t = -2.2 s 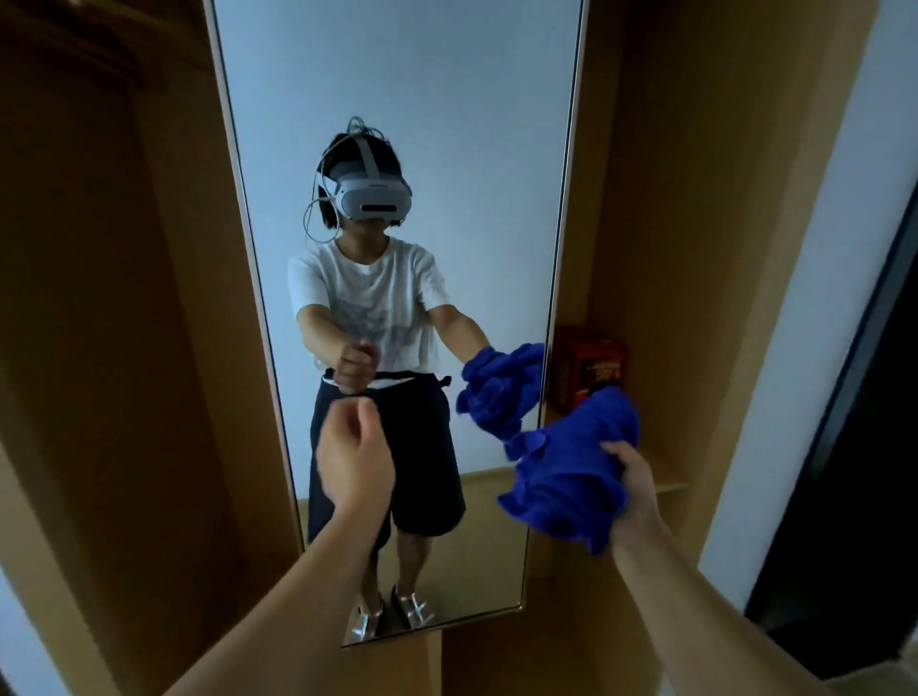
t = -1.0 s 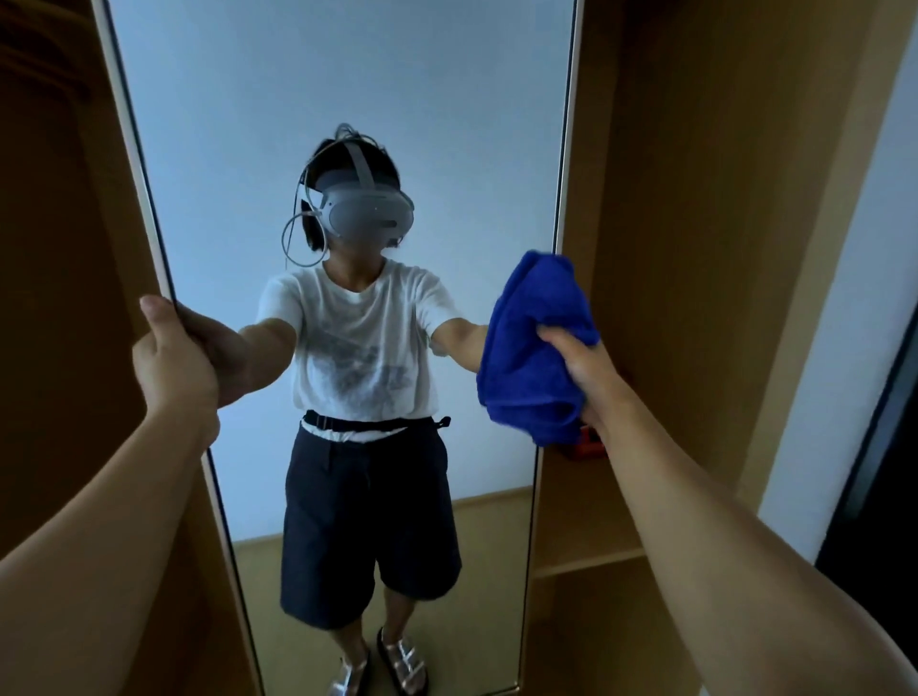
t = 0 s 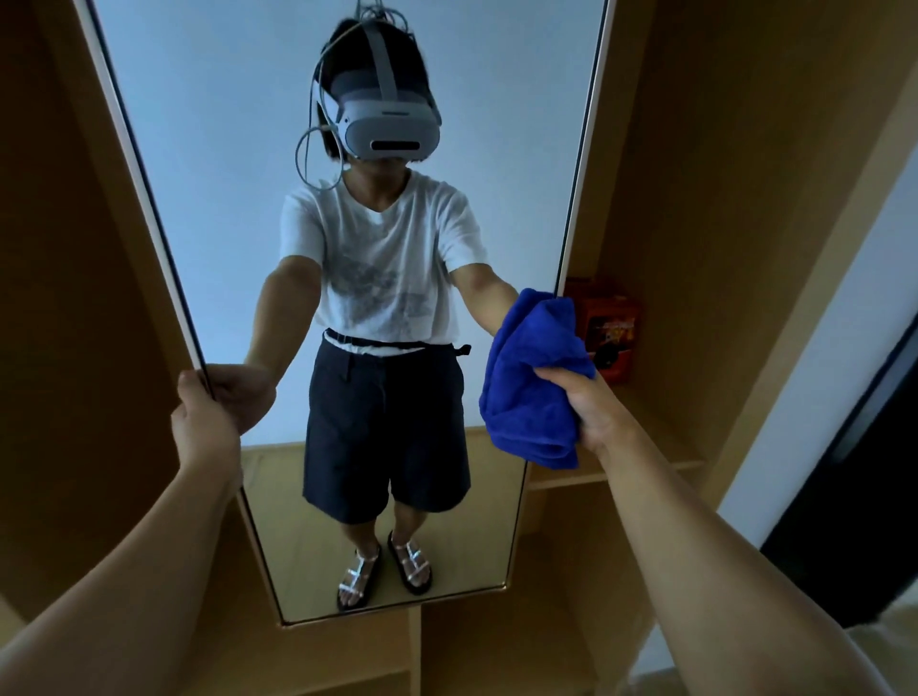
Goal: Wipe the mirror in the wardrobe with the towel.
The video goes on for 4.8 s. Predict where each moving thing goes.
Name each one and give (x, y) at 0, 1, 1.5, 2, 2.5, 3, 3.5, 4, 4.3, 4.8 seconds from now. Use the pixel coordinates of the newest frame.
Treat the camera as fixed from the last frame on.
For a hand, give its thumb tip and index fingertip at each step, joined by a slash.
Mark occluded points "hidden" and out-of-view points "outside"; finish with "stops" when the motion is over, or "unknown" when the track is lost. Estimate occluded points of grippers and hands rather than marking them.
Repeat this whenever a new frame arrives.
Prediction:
blue towel: (534, 379) (513, 575) (535, 473) (567, 294) outside outside outside outside outside (322, 151)
full-length mirror door: (373, 258) (377, 317) (379, 281) (369, 188) (368, 128) (377, 80) (373, 64) (374, 67) (377, 101) (375, 143)
left hand: (184, 376)/(205, 382) (179, 375)/(219, 384) (187, 383)/(227, 392) (19, 58)/(111, 111) outside/(118, 25) outside outside outside outside outside/(156, 29)
right hand: (530, 362)/(526, 343) (505, 565)/(510, 529) (524, 471)/(527, 439) (540, 266)/(545, 246) outside outside outside outside outside (244, 220)/(223, 93)

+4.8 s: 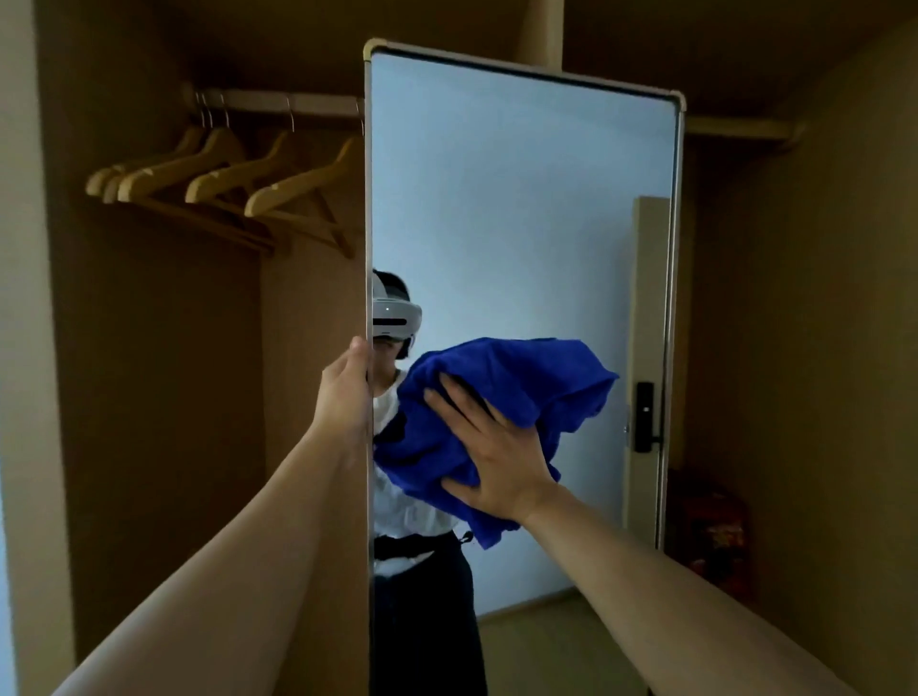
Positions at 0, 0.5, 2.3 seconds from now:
blue towel: (492, 419) (524, 430) outside
full-length mirror door: (519, 402) (520, 396) (517, 563)
left hand: (351, 336)/(388, 346) (357, 451)/(388, 486) (360, 639)/(393, 649)
right hand: (429, 469)/(430, 387) (465, 475)/(465, 405) outside

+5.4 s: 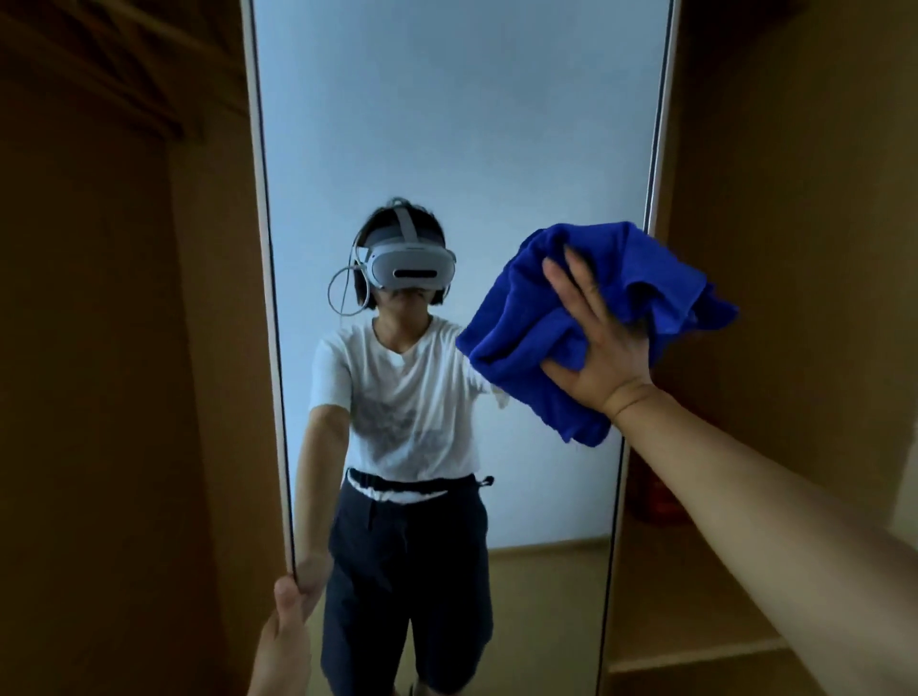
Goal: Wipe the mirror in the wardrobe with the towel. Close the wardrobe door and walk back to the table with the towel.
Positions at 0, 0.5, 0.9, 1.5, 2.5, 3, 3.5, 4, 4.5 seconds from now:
blue towel: hidden hidden hidden (647, 536) (589, 659) outside outside (449, 648) (450, 602)
full-length mirror door: hidden hidden hidden (479, 349) (486, 418) (466, 433) (456, 439) (447, 430) (440, 404)

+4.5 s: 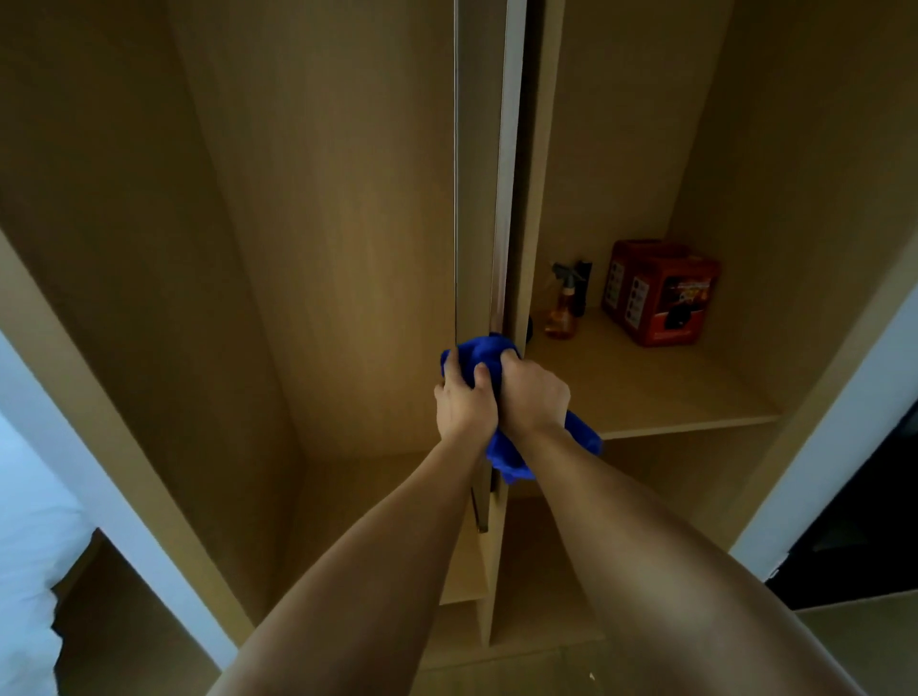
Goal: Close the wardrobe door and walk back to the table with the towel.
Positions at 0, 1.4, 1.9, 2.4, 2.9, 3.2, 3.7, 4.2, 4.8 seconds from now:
blue towel: (492, 385) (472, 459) (437, 579) outside outside outside hidden hidden hidden
full-length mirror door: (482, 237) (474, 256) (482, 302) (482, 302) (482, 302) hidden hidden hidden hidden
left hand: (475, 360)/(446, 344) (483, 410)/(478, 425) (417, 558)/(436, 531) outside outside outside unknown
right hand: (504, 370)/(506, 370) (454, 464)/(461, 421) (438, 562)/(424, 516) (382, 633)/(402, 567) outside outside unknown

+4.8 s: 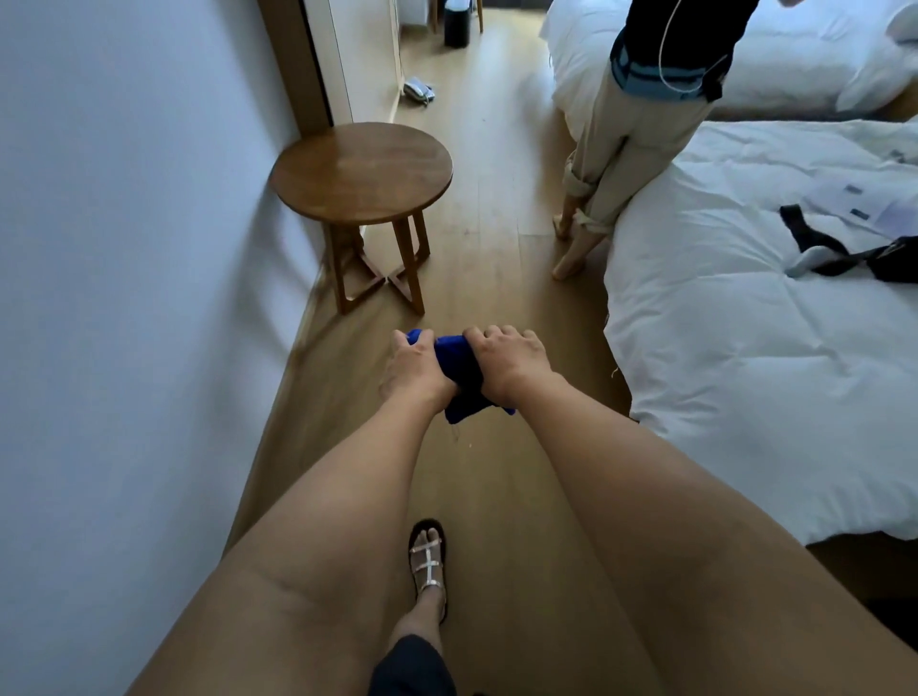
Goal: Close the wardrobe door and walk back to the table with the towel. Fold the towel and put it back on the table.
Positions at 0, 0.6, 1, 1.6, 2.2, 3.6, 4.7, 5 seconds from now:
blue towel: (460, 373) (428, 236) (442, 171) (442, 126) (381, 112) (362, 122) (377, 154) (370, 132)
left hand: (454, 385)/(436, 351) (426, 245)/(409, 220) (443, 179)/(423, 162) (444, 131)/(425, 123) (385, 112)/(361, 112) (370, 120)/(351, 127) (373, 164)/(371, 170) (363, 132)/(363, 135)
right hand: (479, 377)/(468, 335) (444, 236)/(436, 211) (453, 169)/(447, 151) (453, 122)/(440, 109) (387, 106)/(373, 98) (367, 118)/(348, 114) (373, 135)/(367, 143) (353, 122)/(350, 125)

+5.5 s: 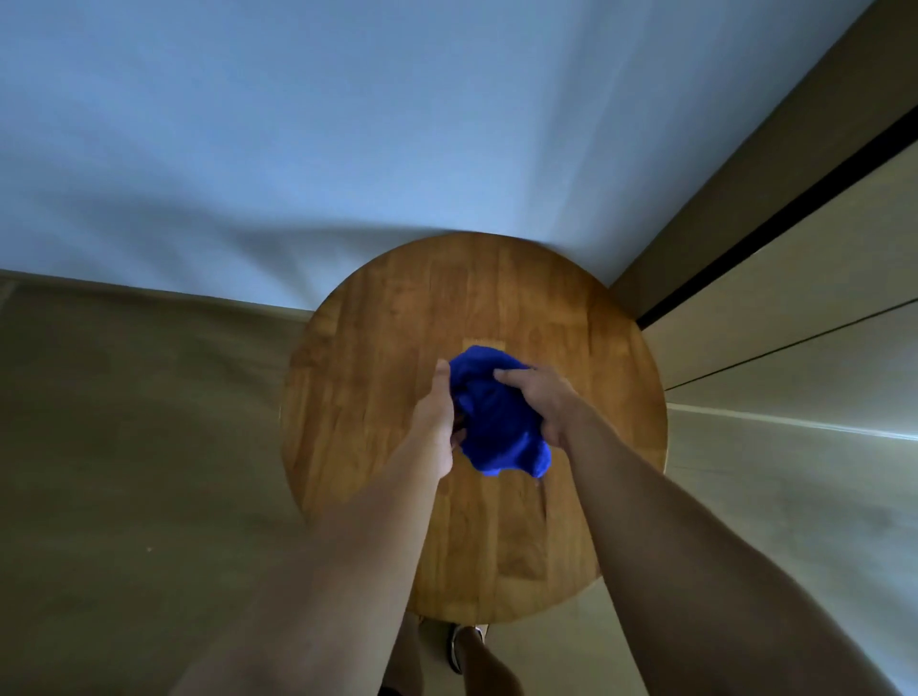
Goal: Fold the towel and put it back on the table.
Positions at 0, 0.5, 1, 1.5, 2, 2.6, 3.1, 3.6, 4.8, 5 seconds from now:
blue towel: (496, 410) (476, 383) (484, 392) (486, 416) (469, 420) (498, 374) (559, 229) (487, 411) stops
left hand: (448, 365)/(472, 391) (449, 384)/(464, 373) (422, 377)/(407, 360) (480, 351)/(500, 341) (458, 341)/(469, 319) (518, 334)/(514, 311) (490, 142)/(526, 90) (439, 467)/(450, 447) (443, 372)/(427, 343) (456, 388)/(413, 379)
right hand: (487, 373)/(486, 376) (541, 341)/(530, 373) (519, 364)/(515, 342) (523, 332)/(515, 334) (525, 342)/(504, 334) (587, 286)/(576, 266) (681, 177)/(711, 125) (561, 473)/(547, 465) (542, 392)/(555, 366) (526, 418)/(562, 415)

